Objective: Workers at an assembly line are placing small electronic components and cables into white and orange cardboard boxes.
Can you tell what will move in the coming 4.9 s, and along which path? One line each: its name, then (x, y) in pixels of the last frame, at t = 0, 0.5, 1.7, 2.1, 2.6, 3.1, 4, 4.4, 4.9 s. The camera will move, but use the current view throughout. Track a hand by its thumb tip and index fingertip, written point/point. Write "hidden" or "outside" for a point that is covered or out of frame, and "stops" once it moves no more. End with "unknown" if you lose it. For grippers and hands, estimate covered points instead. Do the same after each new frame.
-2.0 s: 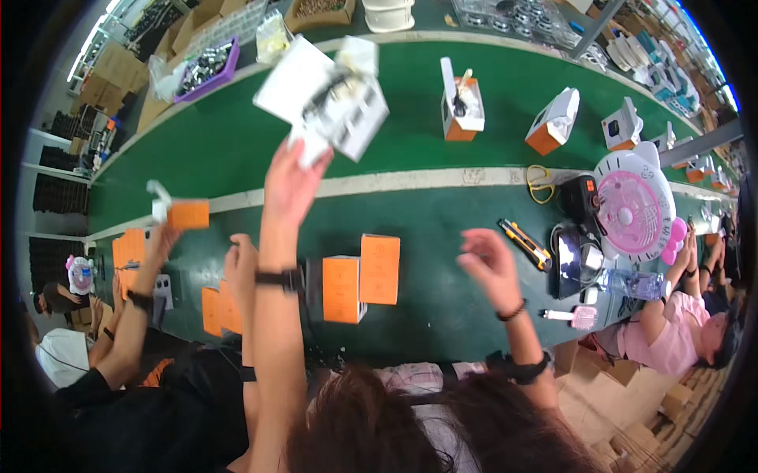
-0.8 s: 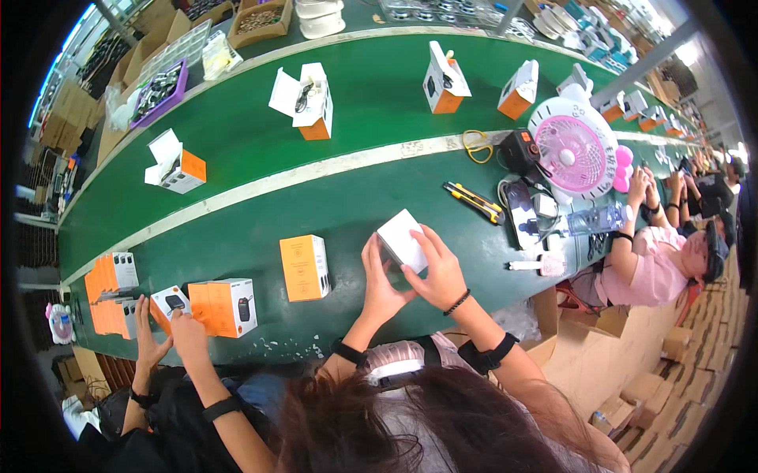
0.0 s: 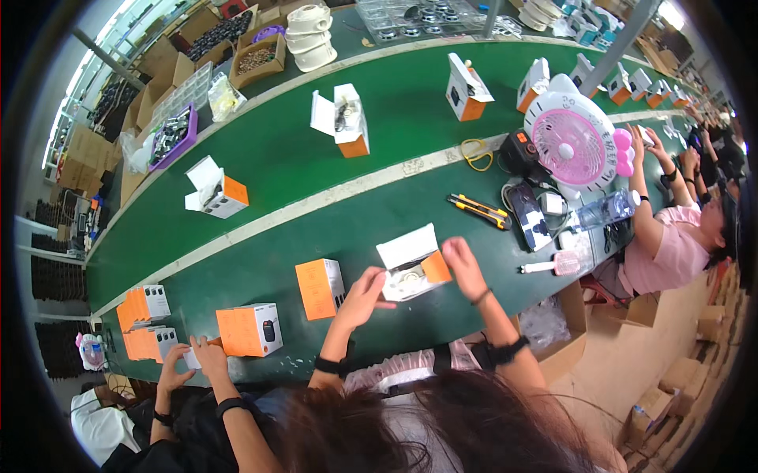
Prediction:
white and orange box: (415, 270) (438, 271) (436, 98) stops
white and orange box: (320, 289) (320, 289) (319, 293) (347, 274) (366, 272) (378, 272) (390, 274) (359, 273) (139, 213)
left hand: (390, 274)/(391, 280) (403, 294)/(411, 291) (199, 216)/(211, 216) (241, 237)/(244, 224) (363, 294)/(349, 260) (375, 297)/(359, 269) (347, 281)/(358, 278) (314, 284)/(322, 275) (147, 233)/(147, 223)
right hand: (445, 246)/(444, 246) (466, 250)/(463, 256) (333, 321)/(315, 275) (356, 280)/(375, 252) (380, 288)/(370, 254) (379, 239)/(392, 240) (417, 258)/(418, 265) (435, 251)/(430, 261) (421, 288)/(426, 286)

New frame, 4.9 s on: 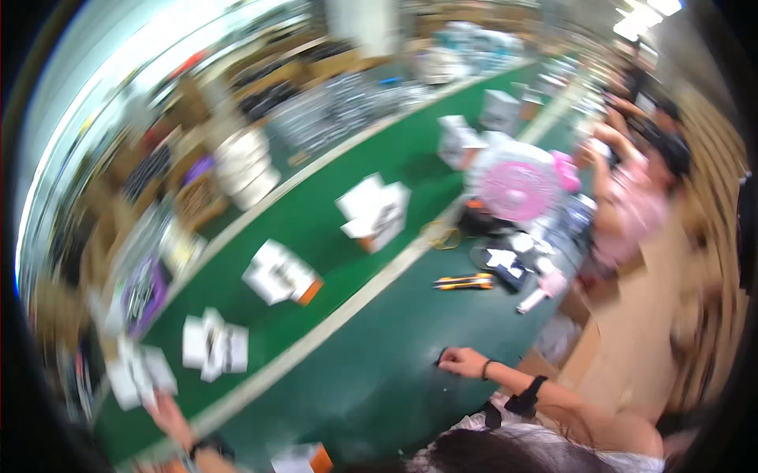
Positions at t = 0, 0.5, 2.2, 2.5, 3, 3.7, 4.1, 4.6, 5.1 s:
white and orange box: (140, 372) hidden (316, 281) stops
white and orange box: (302, 459) hidden (369, 411) (391, 409) (405, 393) (408, 392) (418, 385) (432, 386) (421, 387)
left hand: (156, 393)/(152, 383) (192, 373)/(187, 363) (377, 416)/(345, 403) (405, 405)/(373, 391) (414, 390)/(385, 373) (418, 393)/(390, 373) (412, 392)/(387, 372) (413, 381)/(390, 368) (389, 388)/(383, 375)
right hand: (443, 364)/(445, 361) (454, 381)/(459, 374) (398, 400)/(363, 385) (413, 400)/(385, 390) (411, 382)/(407, 375) (411, 379)/(407, 371) (436, 407)/(429, 397) (433, 381)/(433, 363) (440, 356)/(430, 339)

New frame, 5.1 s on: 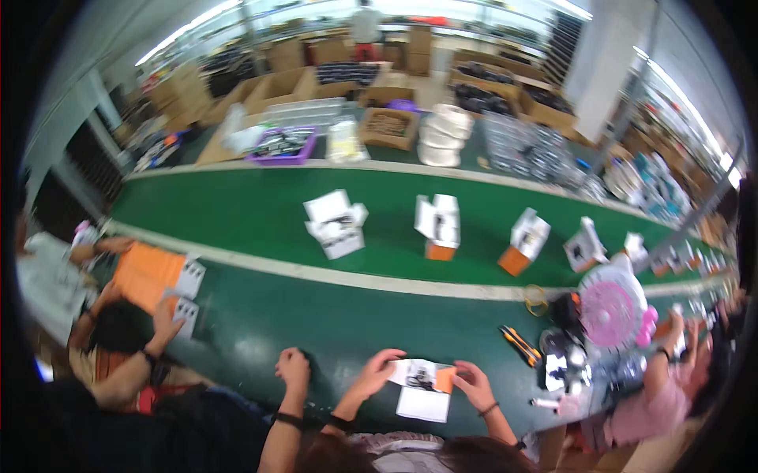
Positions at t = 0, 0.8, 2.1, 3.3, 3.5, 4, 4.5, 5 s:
white and orange box: (423, 381) (427, 362) (538, 247) stops
long row of orange boxes: hidden (170, 269) (170, 269) (170, 269) (170, 269) (177, 283) (193, 278) (244, 298)
left hand: (397, 365)/(403, 353) (389, 361)/(393, 357) (196, 221)/(198, 222) (154, 258)/(142, 265) (147, 260)/(134, 262) (146, 259)/(138, 264) (171, 255)/(158, 261) (220, 270)/(199, 275)
right hand: (451, 379)/(456, 362) (446, 350)/(439, 348) (389, 344)/(381, 336) (350, 324)/(349, 315) (351, 323)/(348, 316) (373, 341)/(373, 335) (310, 346)/(310, 334) (318, 293)/(330, 281)

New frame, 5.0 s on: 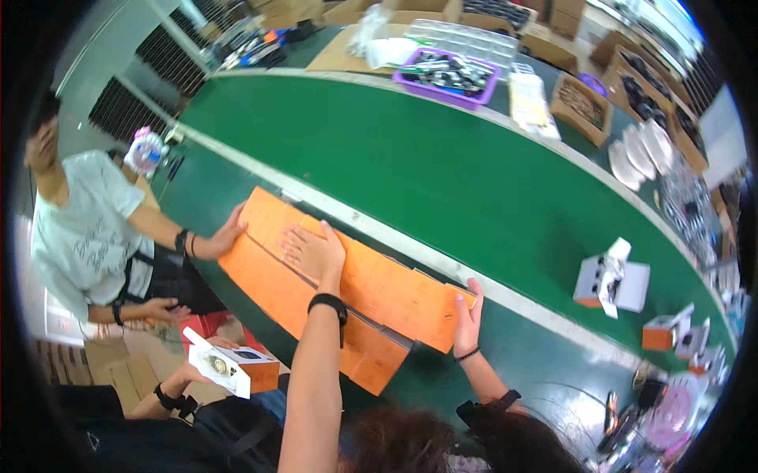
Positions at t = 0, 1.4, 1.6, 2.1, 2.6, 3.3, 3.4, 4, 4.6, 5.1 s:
long row of orange boxes: (355, 274) (394, 307) (394, 307) (460, 327) (499, 340) (506, 329) stops
short row of orange boxes: (349, 345) (349, 345) (349, 345) (349, 345) (349, 345) (397, 376) (421, 382) (522, 437) (568, 436) (591, 449)
left hand: (323, 224)/(290, 225) (284, 205)/(272, 217) (297, 205)/(278, 214) (375, 245)/(342, 245) (419, 286)/(407, 278) (385, 390)/(384, 381) (389, 394)/(385, 375) (470, 440)/(479, 414) (486, 431)/(492, 403) (450, 441)/(458, 406)
right hand: (460, 296)/(473, 279) (509, 343)/(519, 326) (503, 336)/(513, 318) (579, 359)/(580, 342) (611, 385)/(624, 383) (449, 400)/(477, 371) (471, 405)/(500, 377) (515, 463)/(562, 439) (544, 450)/(583, 421) (553, 445)/(583, 422)

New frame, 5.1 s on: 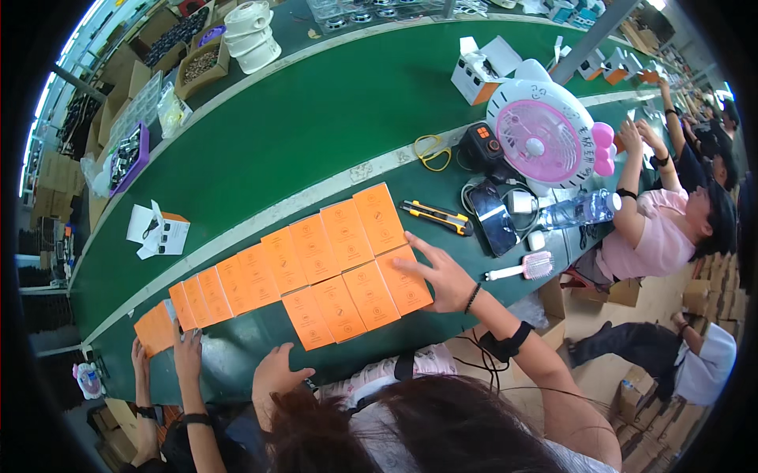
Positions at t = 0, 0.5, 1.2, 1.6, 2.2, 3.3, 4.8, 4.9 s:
white and orange box: (405, 279) (424, 298) (408, 281) (329, 299) (330, 294) (330, 285) (222, 169) (237, 166)
left hand: (311, 373)/(290, 342) (409, 333)/(394, 291) (401, 340)/(382, 269) (335, 325)/(311, 273) (335, 316)/(320, 270) (266, 287)/(270, 279) (218, 188)/(224, 182) (231, 187)/(237, 182)
right hand: (419, 300)/(398, 261) (454, 302)/(442, 274) (433, 324)/(444, 244) (353, 317)/(339, 275) (349, 299)/(354, 263) (348, 305)/(365, 262) (411, 308)/(406, 303) (411, 307)/(406, 299)

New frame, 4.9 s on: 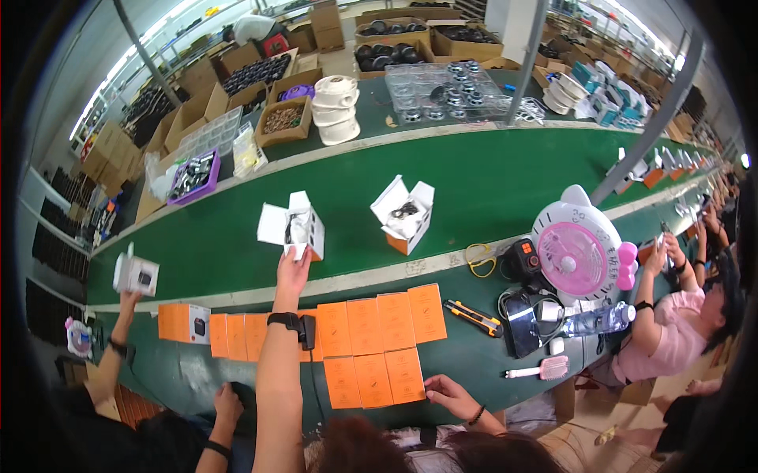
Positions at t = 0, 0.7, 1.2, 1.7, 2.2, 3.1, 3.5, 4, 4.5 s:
white and orange box: (298, 228) (448, 213) stops
white and orange box: (405, 375) (405, 376) (385, 393) (343, 388) (370, 372) (367, 378) (299, 220) (280, 249) (280, 249)
left hand: (289, 245)/(295, 242) (378, 390)/(372, 368) (384, 406)/(370, 359) (353, 393)/(340, 354) (346, 373)/(331, 350) (304, 369)/(318, 359) (309, 238)/(316, 228) (340, 285)/(332, 282) (382, 398)/(357, 365)
right hand: (427, 393)/(424, 385) (413, 405)/(406, 367) (423, 438)/(434, 367) (372, 379)/(370, 355) (359, 335)/(371, 323) (423, 375)/(415, 349) outside (470, 449)/(442, 463) (388, 397)/(386, 357)

